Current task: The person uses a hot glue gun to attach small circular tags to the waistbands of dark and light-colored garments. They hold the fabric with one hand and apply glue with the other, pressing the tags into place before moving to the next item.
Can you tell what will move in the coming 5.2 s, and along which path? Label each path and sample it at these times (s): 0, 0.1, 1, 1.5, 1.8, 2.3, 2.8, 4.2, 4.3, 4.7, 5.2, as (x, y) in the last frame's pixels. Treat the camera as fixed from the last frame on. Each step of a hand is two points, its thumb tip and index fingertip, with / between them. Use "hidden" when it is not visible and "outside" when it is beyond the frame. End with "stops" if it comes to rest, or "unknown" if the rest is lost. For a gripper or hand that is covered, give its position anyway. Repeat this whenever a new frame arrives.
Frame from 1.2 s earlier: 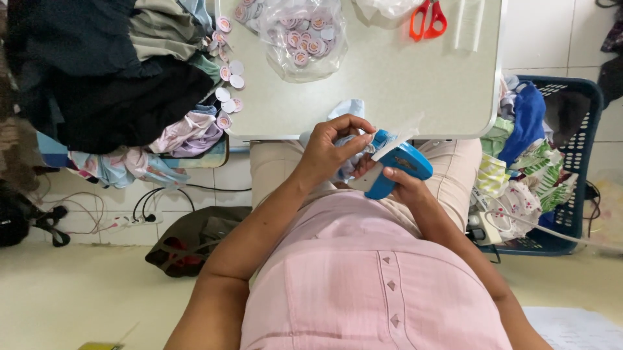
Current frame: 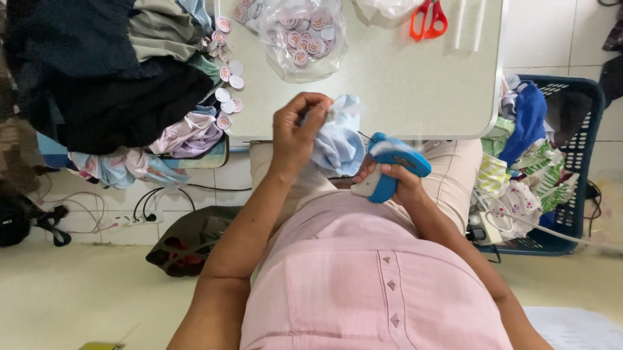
blue tagging gun: (395, 162) (398, 158) (397, 154) (405, 141) (407, 136) (439, 106) (446, 60) (244, 45) (244, 46) (260, 68) (322, 131)
light blue garment: (337, 139) (327, 131) (310, 135) (310, 130) (308, 135) (334, 148) (292, 129) (87, 58) stops
left hand: (327, 106)/(332, 104) (314, 100)/(319, 100) (370, 145)/(375, 144) (365, 132)/(367, 130) (363, 127)/(366, 128) (362, 158)/(363, 143) (271, 142)/(266, 112) (204, 79)/(187, 49) (205, 79)/(188, 49) (194, 70)/(193, 64) (237, 80)/(229, 59)
right hand: (385, 167)/(370, 168) (387, 162)/(373, 163) (371, 173)/(372, 143) (382, 156)/(376, 129) (384, 147)/(373, 128) (430, 119)/(406, 96) (434, 57)/(430, 46) (220, 54)/(226, 45) (220, 55)/(226, 47) (237, 78)/(241, 70) (304, 138)/(302, 131)

